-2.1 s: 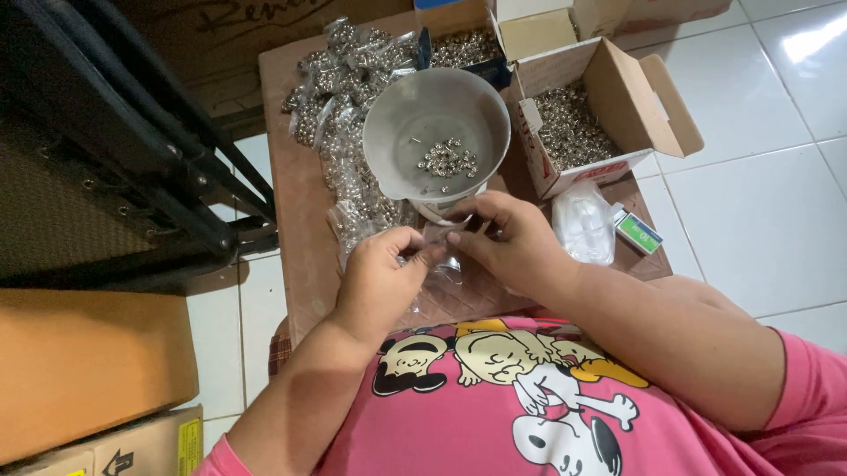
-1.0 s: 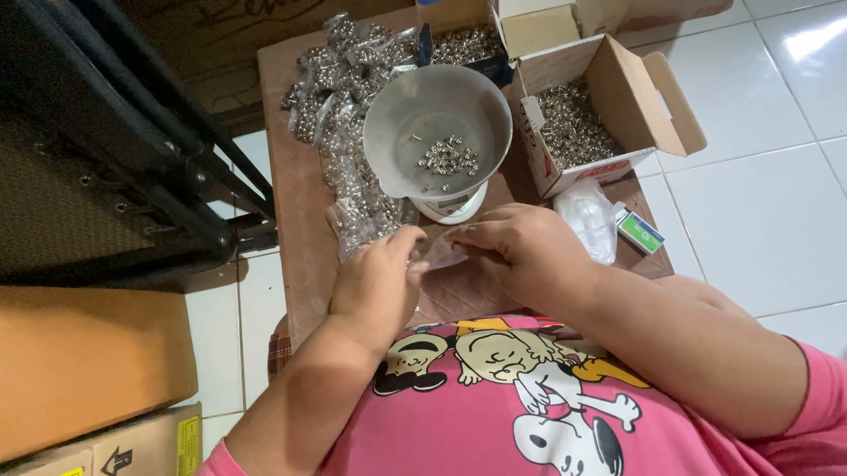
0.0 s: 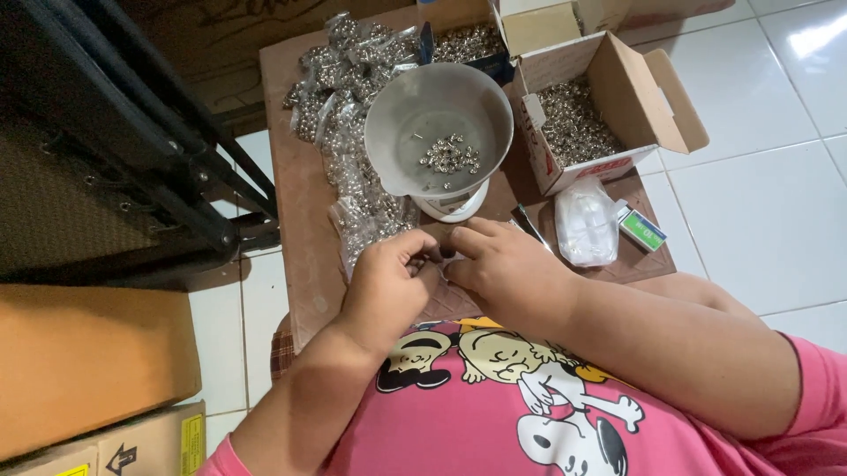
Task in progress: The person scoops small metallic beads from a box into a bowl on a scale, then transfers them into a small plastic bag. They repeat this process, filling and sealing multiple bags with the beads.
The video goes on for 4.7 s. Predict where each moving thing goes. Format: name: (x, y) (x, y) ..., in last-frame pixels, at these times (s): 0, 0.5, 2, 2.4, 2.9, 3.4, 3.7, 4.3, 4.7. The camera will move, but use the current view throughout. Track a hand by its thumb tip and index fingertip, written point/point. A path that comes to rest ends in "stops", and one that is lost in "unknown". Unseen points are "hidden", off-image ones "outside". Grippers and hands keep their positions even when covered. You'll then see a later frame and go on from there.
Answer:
small clear plastic bag: (441, 268) (399, 225) (428, 171) (428, 174) (428, 168) (418, 167) (418, 165) (417, 170) (408, 163)
bunch of small metallic beads: (450, 156) (433, 161) (451, 171) (453, 174) (453, 174) (442, 172) stops
left hand: (434, 265)/(445, 261) (368, 236)/(392, 225) (413, 164)/(435, 152) (416, 172)/(427, 178) (416, 162)/(430, 149) (400, 165)/(416, 146) (404, 165)/(419, 145) (400, 167)/(415, 172) (392, 155)/(401, 132)
right hand: (451, 279)/(451, 278) (433, 147)/(423, 147) (460, 160)/(450, 152) (431, 155)/(423, 151) (435, 142)/(429, 140) (463, 168)/(452, 157) (464, 158)/(459, 158) (418, 148)/(408, 147) (405, 120)/(407, 118)

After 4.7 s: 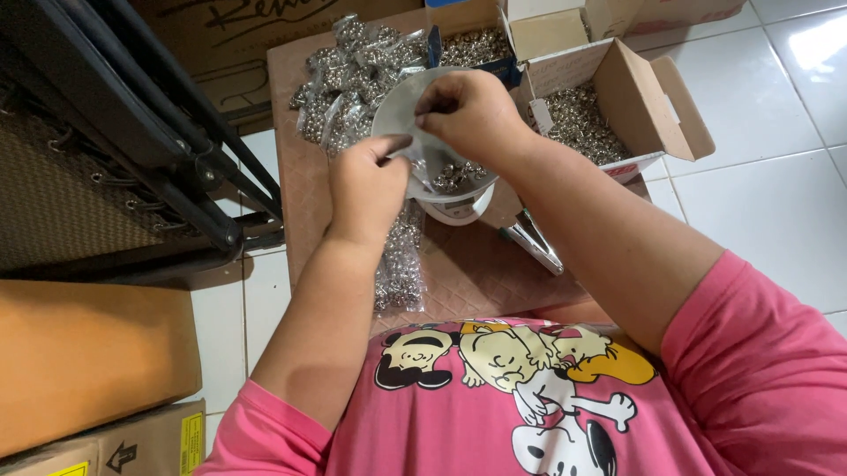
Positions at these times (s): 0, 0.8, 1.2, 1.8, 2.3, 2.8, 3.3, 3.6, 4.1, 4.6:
left hand: (403, 158)/(412, 136) (391, 163)/(401, 137) (406, 169)/(417, 147) (411, 171)/(422, 149) (410, 171)/(420, 146) (409, 170)/(419, 148) (412, 171)/(423, 148) (411, 170)/(421, 147) (405, 175)/(411, 183) (407, 174)/(425, 156)
right hand: (416, 124)/(418, 121) (450, 189)/(442, 181) (485, 159)/(468, 162) (433, 151)/(427, 145) (447, 138)/(430, 138) (483, 161)/(482, 161) (477, 170)/(479, 165) (474, 164)/(472, 159) (431, 154)/(418, 156) (431, 157)/(420, 153)

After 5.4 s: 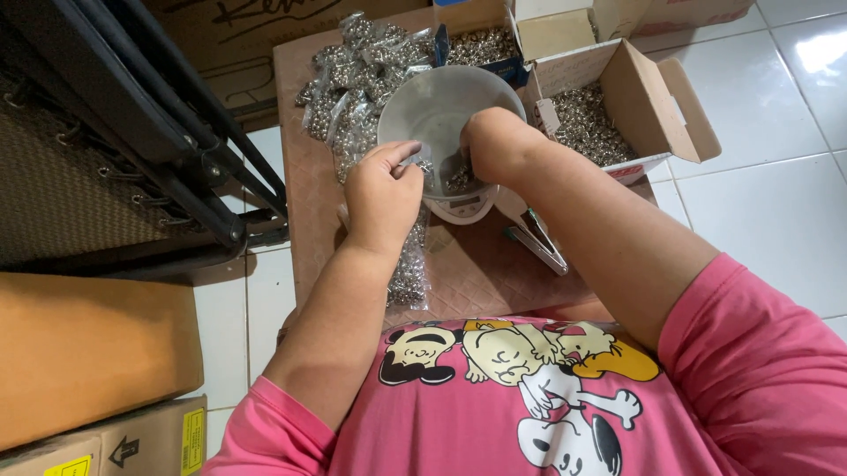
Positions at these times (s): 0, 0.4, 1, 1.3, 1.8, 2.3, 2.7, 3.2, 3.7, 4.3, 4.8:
right hand: (490, 166)/(482, 158) (474, 164)/(472, 160) (439, 137)/(430, 133) (437, 152)/(420, 152) (436, 163)/(428, 151) (456, 150)/(451, 147) (458, 180)/(448, 175) (476, 162)/(472, 158) (443, 150)/(420, 152) (496, 159)/(492, 158) (485, 159)/(489, 155)

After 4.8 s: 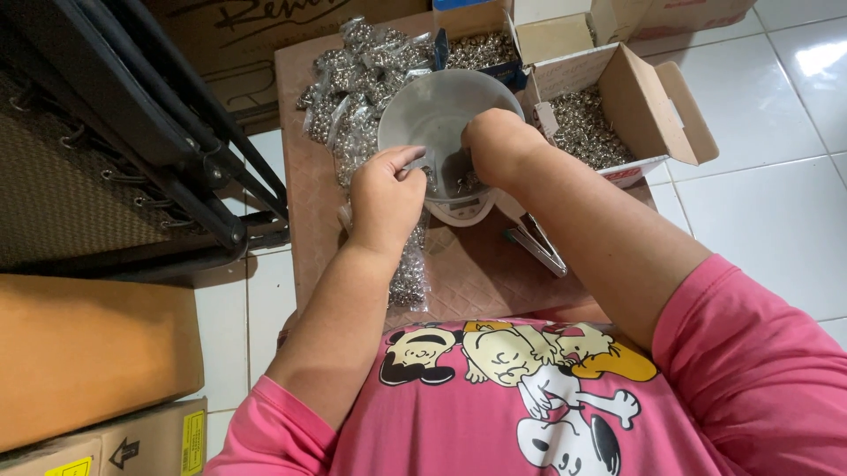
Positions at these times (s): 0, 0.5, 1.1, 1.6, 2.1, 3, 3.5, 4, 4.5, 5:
left hand: (414, 174)/(426, 150) (417, 176)/(434, 159) (415, 171)/(426, 145) (413, 173)/(424, 148) (416, 173)/(425, 149) (416, 172)/(425, 149) (412, 175)/(424, 151) (412, 174)/(425, 149) (412, 175)/(430, 171) (407, 173)/(416, 147)
right hand: (484, 161)/(489, 158) (441, 157)/(425, 150) (455, 141)/(447, 146) (484, 169)/(473, 166) (477, 161)/(468, 163) (431, 143)/(431, 144) (498, 170)/(477, 170) (477, 144)/(465, 151) (418, 160)/(416, 158) (464, 187)/(458, 174)

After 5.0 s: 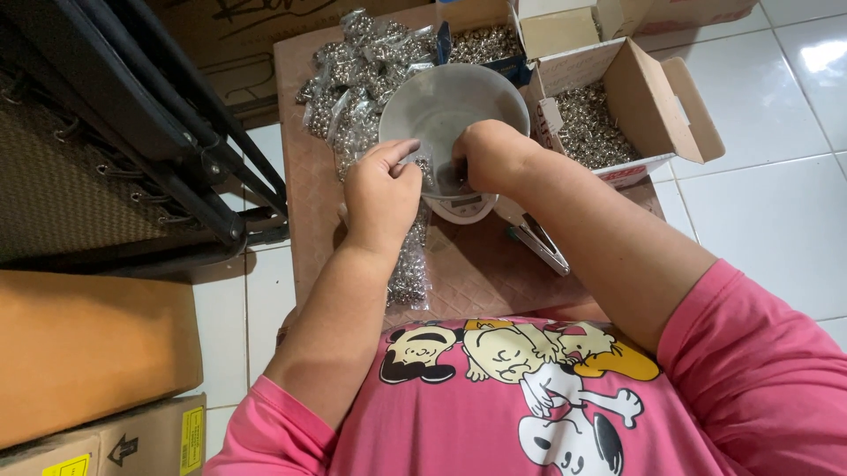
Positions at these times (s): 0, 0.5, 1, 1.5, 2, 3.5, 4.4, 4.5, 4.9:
small clear plastic bag: (422, 165) (425, 167) (430, 175) (415, 161) (421, 165) (418, 170) (432, 184) (437, 184) (431, 195)
bunch of small metallic beads: (461, 175) (427, 173) (433, 181) (418, 166) (423, 171) (420, 173) (433, 191) (438, 189) (432, 201)
left hand: (408, 168)/(417, 142) (409, 172)/(421, 144) (411, 175)/(424, 176) (405, 168)/(412, 142) (407, 168)/(418, 142) (397, 167)/(418, 143) (428, 194)/(427, 158) (423, 195)/(428, 166) (420, 194)/(435, 166)
right hand: (465, 183)/(459, 170) (470, 156)/(465, 158) (433, 154)/(419, 157) (451, 189)/(440, 184) (507, 175)/(500, 175) (473, 161)/(452, 165) (427, 216)/(425, 179) (420, 218)/(419, 177) (441, 224)/(436, 173)

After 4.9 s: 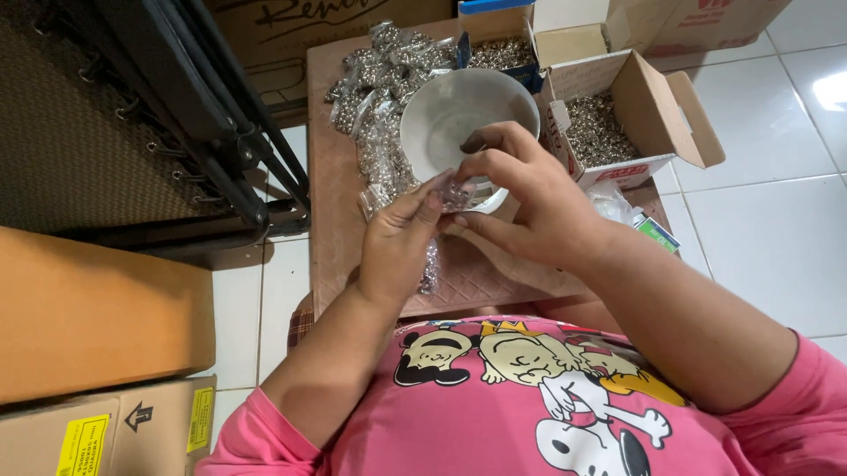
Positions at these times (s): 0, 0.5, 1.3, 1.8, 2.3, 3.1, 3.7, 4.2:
small clear plastic bag: (450, 194) (454, 221) (464, 211) (464, 209) (466, 214) (469, 220) (470, 226) (465, 238)
bunch of small metallic beads: (451, 198) (454, 230) (461, 219) (465, 216) (466, 226) (472, 230) (471, 235) (465, 244)
left hand: (440, 194)/(454, 170) (482, 263)/(473, 200) (456, 201)/(459, 193) (447, 195)/(451, 192) (455, 192)/(456, 186) (454, 204)/(456, 201) (462, 205)/(459, 195) (459, 208)/(454, 200)
right hand: (458, 220)/(456, 173) (473, 241)/(463, 222) (463, 225)/(474, 155) (463, 196)/(473, 185) (464, 200)/(471, 192) (473, 206)/(468, 193) (462, 210)/(469, 180) (463, 220)/(458, 206)

